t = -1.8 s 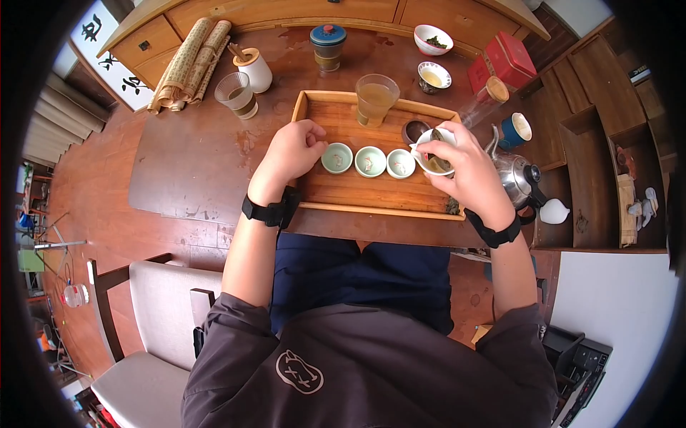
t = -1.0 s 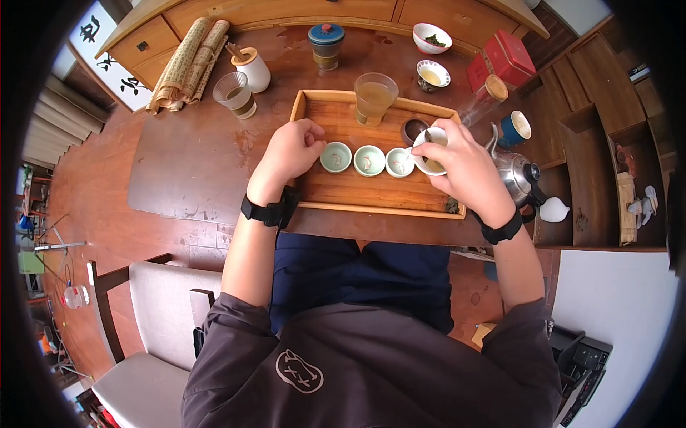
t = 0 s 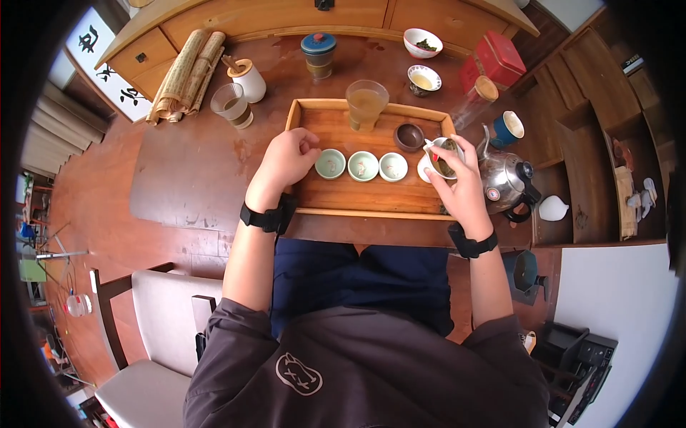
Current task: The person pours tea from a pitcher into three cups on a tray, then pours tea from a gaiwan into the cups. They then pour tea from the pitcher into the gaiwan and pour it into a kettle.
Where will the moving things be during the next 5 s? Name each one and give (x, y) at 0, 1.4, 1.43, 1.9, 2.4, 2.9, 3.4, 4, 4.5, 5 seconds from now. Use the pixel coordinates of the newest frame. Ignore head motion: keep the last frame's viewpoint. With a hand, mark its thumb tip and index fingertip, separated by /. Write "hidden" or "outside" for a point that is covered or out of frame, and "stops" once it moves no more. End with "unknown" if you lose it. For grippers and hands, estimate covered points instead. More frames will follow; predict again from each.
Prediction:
left hand: (316, 153)/(312, 143) (316, 154)/(312, 144) (316, 154)/(312, 144) (316, 154)/(311, 144) (316, 153)/(311, 144) (316, 153)/(311, 144) (316, 153)/(311, 144) (315, 153)/(312, 143) (316, 155)/(311, 144) (342, 185)/(328, 150)
right hand: (432, 172)/(432, 148) (433, 176)/(459, 144) (433, 176)/(459, 144) (439, 168)/(461, 141) (443, 163)/(458, 143) (467, 149)/(477, 134) (442, 163)/(469, 134) (442, 163)/(460, 138) (425, 171)/(455, 133) (362, 185)/(363, 149)

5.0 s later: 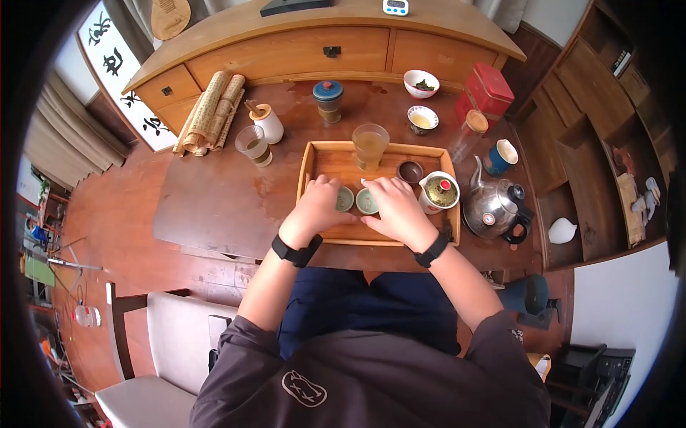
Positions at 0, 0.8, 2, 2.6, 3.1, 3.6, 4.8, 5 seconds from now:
small celadon teacup: (342, 199) (271, 193) stops
small celadon teacup: (368, 201) (405, 124) (386, 123) stops
small celadon teacup: (396, 200) (396, 200) (396, 200) (397, 201) (363, 147) (370, 123) (361, 201) (362, 201)
left hand: (351, 217)/(338, 187) (280, 209)/(272, 188) (334, 205)/(327, 175) (396, 218)/(395, 191) (366, 163)/(359, 137) (363, 136)/(376, 111) (359, 218)/(364, 185) (337, 205)/(335, 171)
right hand: (368, 217)/(367, 185) (405, 133)/(403, 112) (419, 160)/(424, 141) (426, 204)/(440, 165) (427, 205)/(438, 168) stops

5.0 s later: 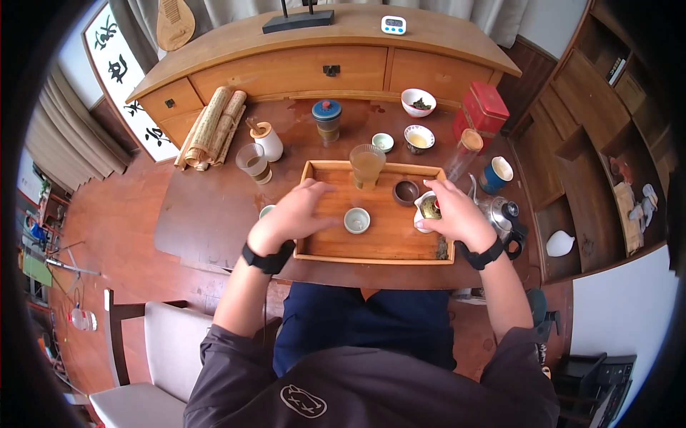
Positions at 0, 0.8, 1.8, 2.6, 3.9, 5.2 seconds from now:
small celadon teacup: (267, 212) (271, 216) (356, 155) (333, 218) stops
small celadon teacup: (382, 142) (381, 142) (379, 150) (382, 220) (387, 218) (387, 218)
white spouted gaiwan: (429, 211) (429, 211) (429, 211) (429, 211) (432, 211) (372, 207)
green gaiwan lid with red knob: (432, 208) (432, 208) (432, 208) (432, 208) (434, 208) (373, 206)
left hand: (334, 224)/(332, 191) (275, 231)/(270, 205) (351, 161)/(362, 134) (330, 232)/(327, 207) (331, 207)/(323, 190) (326, 201)/(322, 194)
right hand: (419, 222)/(429, 186) (384, 155)/(379, 135) (388, 160)/(372, 129) (386, 229)/(385, 212) (423, 223)/(442, 190) (366, 225)/(370, 194)

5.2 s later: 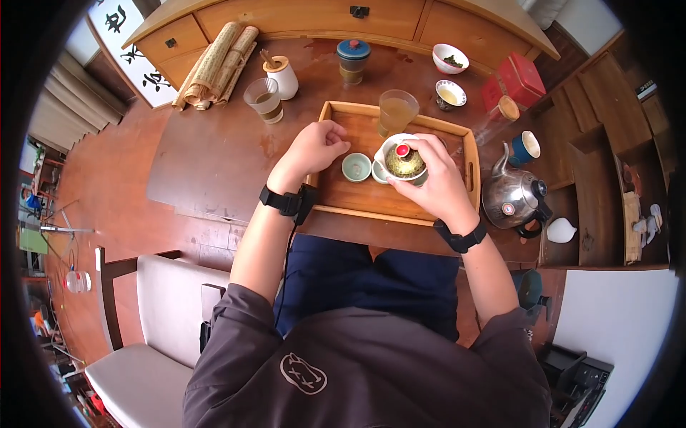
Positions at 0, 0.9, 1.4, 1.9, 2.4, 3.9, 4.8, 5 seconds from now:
white spouted gaiwan: (402, 159) (392, 154) (388, 153) (395, 152) (413, 156) (447, 168) (464, 176) (464, 176)
green gaiwan lid with red knob: (404, 158) (393, 154) (390, 154) (396, 152) (412, 156) (445, 167) (462, 171) (462, 171)
left hand: (347, 147)/(342, 139) (347, 147)/(342, 139) (349, 148)/(341, 138) (355, 158)/(346, 143) (354, 151)/(350, 145) (353, 147)/(347, 142) stops
right hand: (396, 178)/(404, 144) (392, 175)/(393, 141) (391, 173)/(388, 142) (394, 173)/(394, 140) (408, 176)/(409, 142) (440, 186)/(444, 157) (447, 183)/(469, 151) (446, 183)/(470, 151)

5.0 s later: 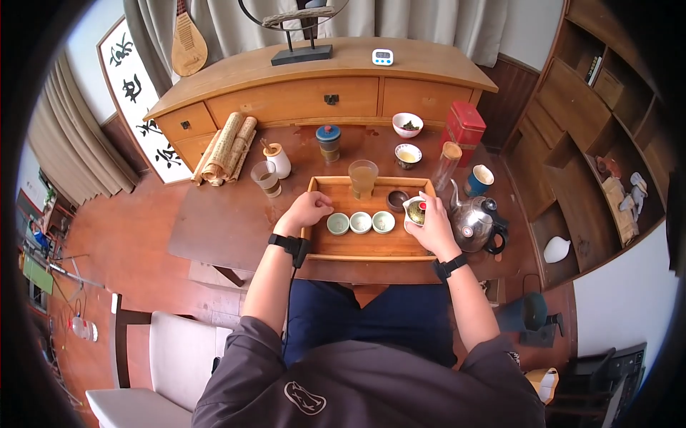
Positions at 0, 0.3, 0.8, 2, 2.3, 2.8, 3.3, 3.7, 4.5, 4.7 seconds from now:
small celadon teacup: (338, 224) (338, 224) (338, 224) (332, 212) (299, 204) (284, 218) stops
small celadon teacup: (383, 221) (383, 221) (383, 221) (383, 221) (383, 221) (383, 221) (383, 221) (383, 221) (368, 188) (356, 161)
small celadon teacup: (360, 223) (360, 223) (360, 223) (363, 207) (390, 164) (378, 164) (383, 168) stops
left hand: (331, 211)/(327, 205) (331, 211)/(327, 205) (338, 210)/(331, 207) (336, 224)/(333, 204) (307, 216)/(301, 197) (288, 227)/(282, 208) (299, 219)/(292, 198) (377, 237)/(373, 212) (374, 202)/(366, 178) (361, 174)/(353, 150)
right hand: (409, 223)/(423, 194) (409, 223)/(423, 194) (409, 223)/(423, 194) (363, 217)/(363, 195) (388, 171)/(395, 161) (380, 173)/(379, 159) (387, 165)/(385, 160) (407, 221)/(416, 198) stops

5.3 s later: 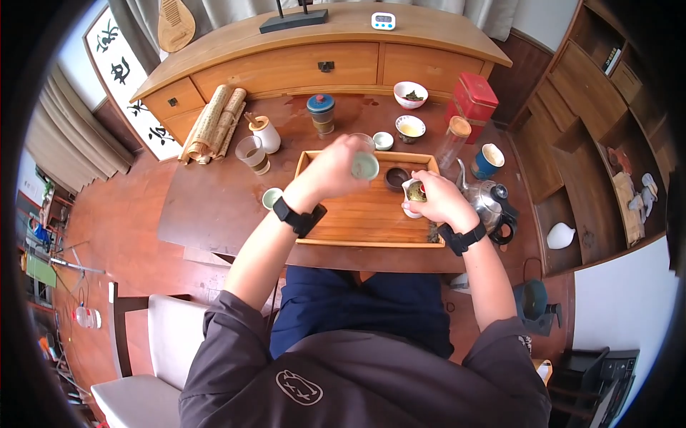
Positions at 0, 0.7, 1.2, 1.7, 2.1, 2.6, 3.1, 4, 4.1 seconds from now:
small celadon teacup: (272, 199) (272, 199) (273, 199) (276, 197) (308, 144) (339, 140) (330, 203) stops
small celadon teacup: (364, 167) (356, 203) stops
small celadon teacup: (383, 141) (383, 141) (382, 140) (381, 143) (385, 127) (377, 146) (377, 206) stops
left hand: (363, 179)/(365, 151) (351, 212)/(351, 183) (276, 210)/(272, 183) (281, 206)/(275, 184) (312, 158)/(306, 133) (340, 156)/(341, 126) (329, 216)/(328, 193) (363, 169)/(352, 138) (364, 169)/(356, 139)
right hand: (406, 207)/(414, 177) (407, 207)/(415, 180) (384, 146)/(387, 136) (382, 146)/(384, 138) (380, 138)/(384, 120) (376, 160)/(374, 131) (382, 214)/(377, 196) (488, 182)/(500, 179) (491, 181)/(501, 179)

